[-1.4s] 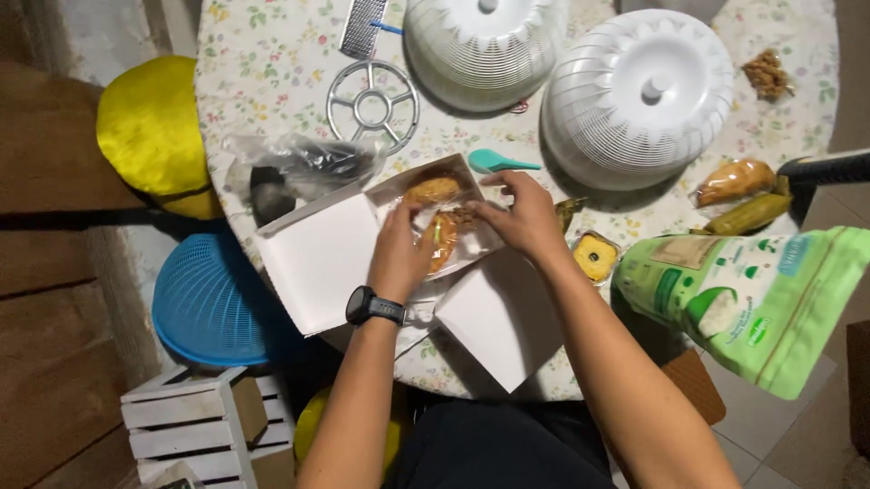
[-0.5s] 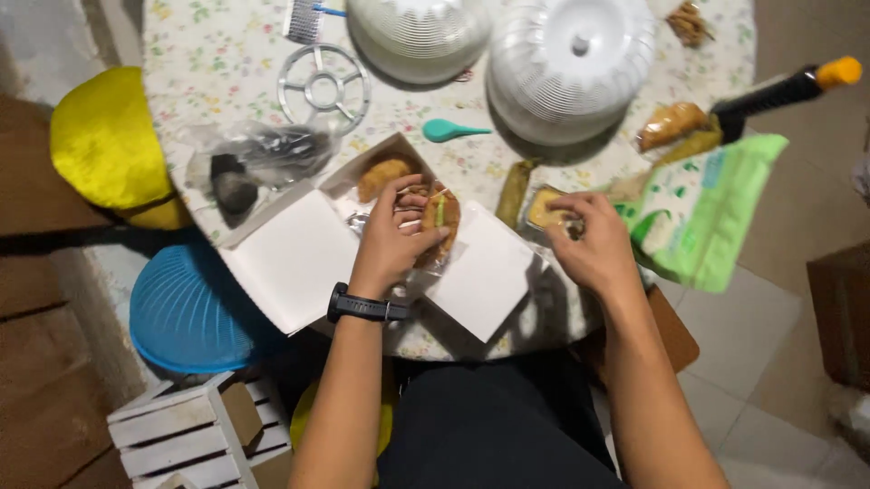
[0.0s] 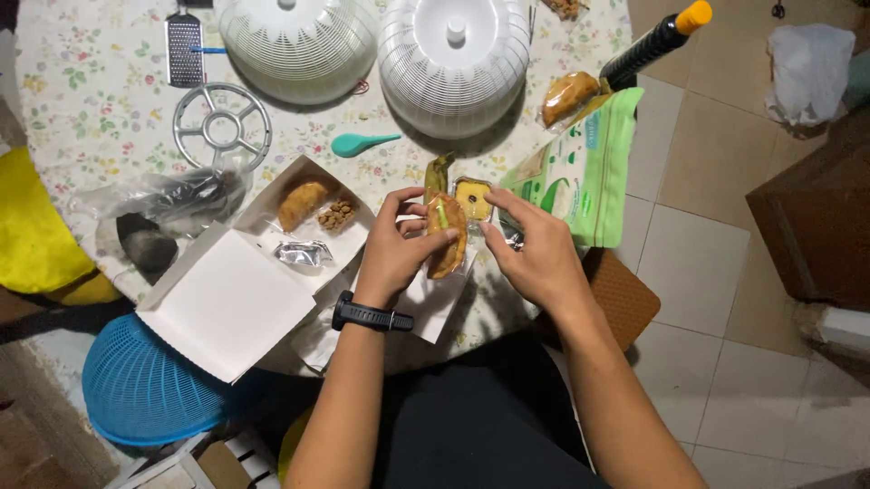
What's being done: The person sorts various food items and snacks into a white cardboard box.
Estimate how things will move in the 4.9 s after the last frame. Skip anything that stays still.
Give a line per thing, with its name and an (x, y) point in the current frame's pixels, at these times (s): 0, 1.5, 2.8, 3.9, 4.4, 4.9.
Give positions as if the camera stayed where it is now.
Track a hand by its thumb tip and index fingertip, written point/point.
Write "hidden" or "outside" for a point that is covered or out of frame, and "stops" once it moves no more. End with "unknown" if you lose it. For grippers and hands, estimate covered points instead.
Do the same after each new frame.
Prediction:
wrapped pastry with green chili: (446, 234) (283, 280) (319, 252) stops
round foil cup of food: (303, 254) (293, 250) (433, 233) (526, 317) (578, 303) (577, 264)
left hand: (453, 237)/(424, 194) (256, 285)/(228, 281) (419, 241)/(402, 220) (508, 316)/(495, 314) (567, 311)/(555, 311) (578, 328)/(561, 309)
right hand: (482, 229)/(489, 198) (302, 270)/(320, 259) (457, 236)/(461, 232) (560, 326)/(564, 330) (611, 311)/(609, 302) (614, 302)/(608, 287)

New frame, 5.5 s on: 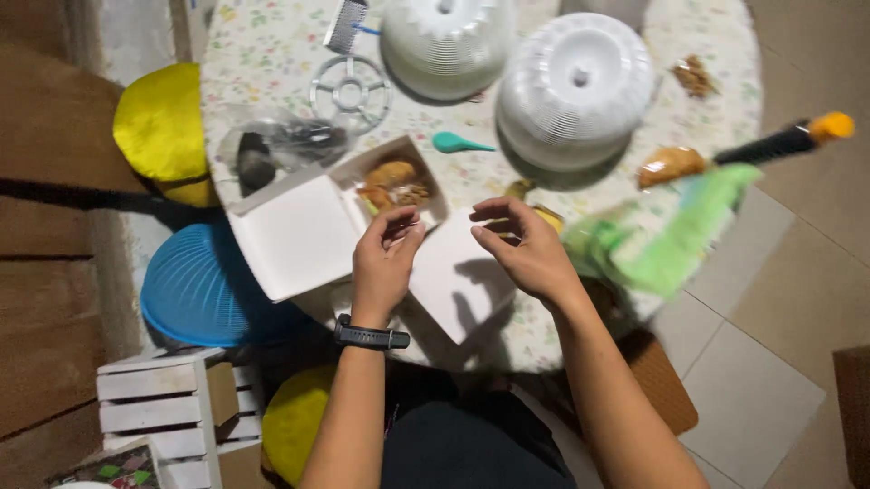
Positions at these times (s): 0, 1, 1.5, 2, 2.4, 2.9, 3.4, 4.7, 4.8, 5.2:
wrapped pastry with green chili: (377, 200) (385, 214) (374, 204) (380, 222) (380, 220) (377, 218) hidden (350, 201) (348, 199) (347, 209)
wrapped golden croquette: (390, 174) (390, 174) (390, 174) (398, 188) (397, 189) (389, 203) (394, 189) (369, 205) (368, 207) (365, 214)
left hand: (421, 227)/(414, 211) (369, 217)/(358, 201) (372, 207)/(362, 206) (376, 216)/(360, 215) (368, 213)/(356, 214) (364, 200)/(356, 202) (369, 177)/(365, 169) (343, 202)/(331, 197) (341, 200)/(329, 193) (336, 200)/(328, 202)
right hand: (476, 230)/(478, 212) (380, 204)/(397, 203) (378, 212)/(384, 206) (413, 201)/(411, 162) (399, 204)/(409, 176) (398, 215)/(404, 201) (412, 191)/(422, 193) (372, 212)/(376, 202) (371, 220)/(379, 213) (368, 221)/(373, 210)

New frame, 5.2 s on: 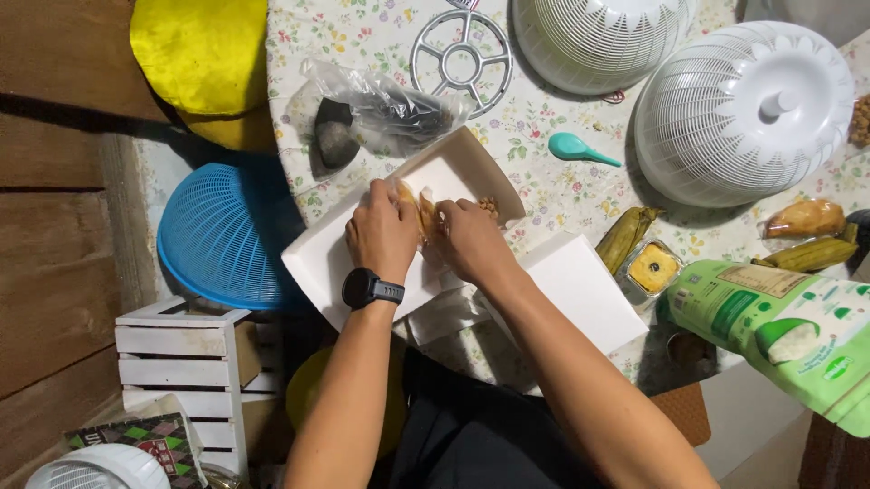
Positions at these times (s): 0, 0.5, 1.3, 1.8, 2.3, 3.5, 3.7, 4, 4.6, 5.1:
wrapped pastry with green chili: (406, 202) (407, 225) (401, 215) (419, 212) (453, 218) (464, 219) (457, 219) (449, 204) (436, 211) (437, 208)
wrapped golden croquette: (428, 216) (415, 215) (412, 209) (436, 205) (462, 213) (458, 196) (469, 200) (470, 208) (457, 205) (458, 204)
small packet of peanuts: (487, 209) hidden hidden (466, 219) (491, 211) (510, 204) (500, 198) (475, 171) stops
white cardboard box with hinged lid: (408, 231) (405, 232) (401, 232) (418, 227) (429, 240) (427, 230) (437, 224) stops
left hand: (403, 200)/(391, 197) (389, 216)/(380, 228) (408, 212)/(367, 206) (422, 212)/(394, 197) (453, 223)/(443, 192) (488, 227)/(484, 210) (478, 221)/(476, 206) (458, 207)/(457, 190) (442, 204)/(420, 172) (454, 200)/(429, 164)
right hand: (434, 230)/(440, 214) (426, 226)/(419, 198) (460, 207)/(445, 187) (490, 217)/(482, 197) (504, 223)/(505, 195) (518, 227)/(519, 196) (516, 206)/(514, 184) (484, 191)/(477, 173) (463, 197)/(464, 191) (476, 176)/(486, 178)

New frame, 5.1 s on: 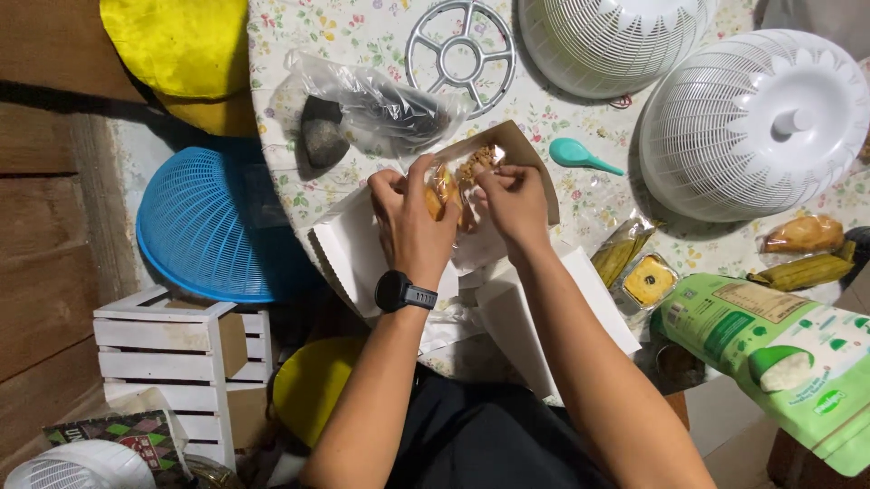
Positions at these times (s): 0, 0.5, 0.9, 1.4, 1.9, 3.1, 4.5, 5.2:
wrapped pastry with green chili: (434, 201) (431, 200) (436, 200) (472, 217) stops
wrapped golden croquette: (455, 198) (445, 189) (448, 188) (482, 200) stops
small packet of peanuts: (477, 163) (469, 150) (469, 150) (469, 150) (469, 150) (481, 143) (488, 139) (488, 145)
banana-leaf wrapped snack: (621, 250) (621, 250) (621, 250) (628, 249) (658, 227) (509, 154) (512, 164) (510, 166)
left hand: (453, 198)/(428, 158) (455, 197)/(430, 152) (461, 199)/(443, 164) (627, 250)/(632, 235) (654, 242)/(655, 229) (481, 200)/(495, 141) (493, 154)/(483, 147) (486, 156)/(478, 160)
right hand: (477, 171)/(487, 173) (459, 179)/(458, 179) (470, 183)/(478, 179) (648, 246)/(673, 242) (648, 250)/(681, 237) (517, 181)/(523, 165) (529, 187)/(536, 155) (531, 193)/(541, 158)

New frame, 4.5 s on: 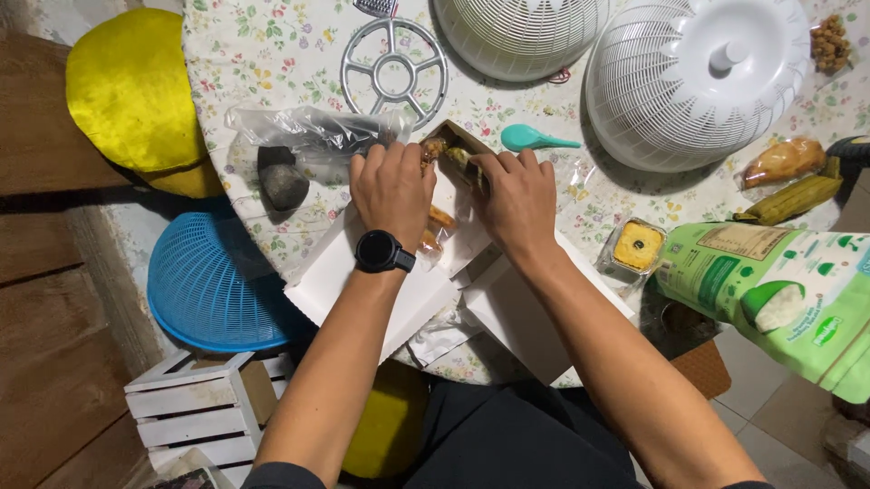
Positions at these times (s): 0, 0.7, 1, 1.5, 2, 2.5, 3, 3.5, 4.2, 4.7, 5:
wrapped golden croquette: (438, 217) (438, 217) (438, 217) (438, 217) (438, 217) (438, 217) (438, 217) (439, 216) (440, 214) (455, 198) (458, 193)
banana-leaf wrapped snack: (465, 164) (466, 166) (468, 174) (477, 181) (494, 179) (482, 175) stops
yellow cake in square foil tray: (638, 246) (638, 246) (638, 246) (638, 246) (638, 246) (624, 231) (614, 219) (503, 192) (406, 221) (406, 217) (397, 220)
left hand: (432, 166)/(418, 163) (426, 170)/(419, 176) (435, 167)/(427, 170) (429, 191)/(433, 169) (539, 212)/(544, 192) (641, 237)/(636, 203) (622, 219)/(626, 186) (497, 210)/(481, 170) (376, 245)/(355, 217) (378, 239)/(357, 212) (370, 240)/(348, 214)
right hand: (477, 188)/(475, 157) (483, 193)/(482, 157) (468, 193)/(475, 162) (482, 203)/(490, 175) (590, 199)/(599, 181) (657, 240)/(699, 217) (653, 237)/(702, 204) (546, 212)/(567, 166) (454, 229)/(451, 213) (471, 217)/(476, 194) (432, 245)/(443, 213)

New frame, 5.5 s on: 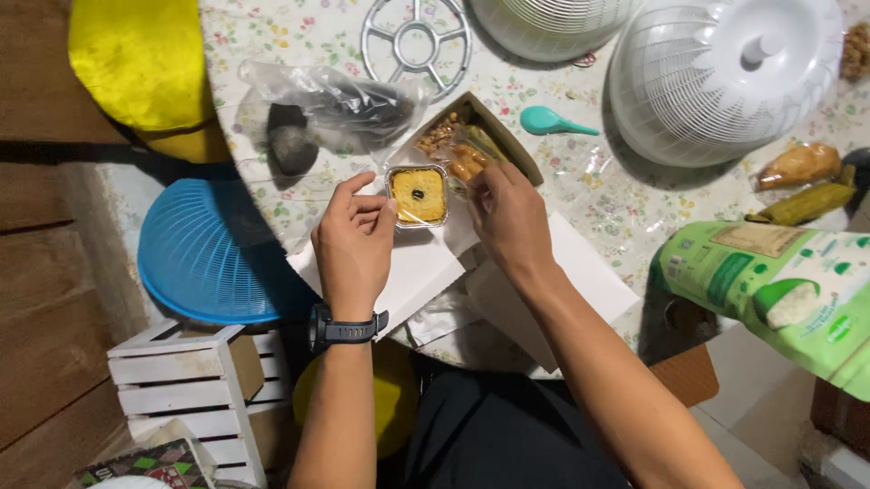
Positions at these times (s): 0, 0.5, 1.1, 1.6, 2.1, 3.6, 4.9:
wrapped pastry with green chili: (461, 170) (471, 180) hidden hidden hidden (510, 175) (751, 311)
wrapped golden croquette: (470, 158) (482, 162) hidden hidden hidden (530, 165) (761, 303)
yellow cake in square foil tray: (417, 194) (421, 190) (425, 191) (421, 185) (421, 184) (442, 173) (442, 173)
left hand: (392, 205)/(374, 177) (402, 209)/(383, 177) (403, 205)/(394, 184) (419, 216)/(398, 190) (416, 214)/(385, 186) (502, 196)/(487, 132) (846, 477)/(835, 437)
right hand: (470, 197)/(477, 187) (469, 208)/(484, 167) (443, 186)/(409, 159) (432, 200)/(399, 165) (439, 208)/(409, 158) (531, 181)/(534, 146) outside

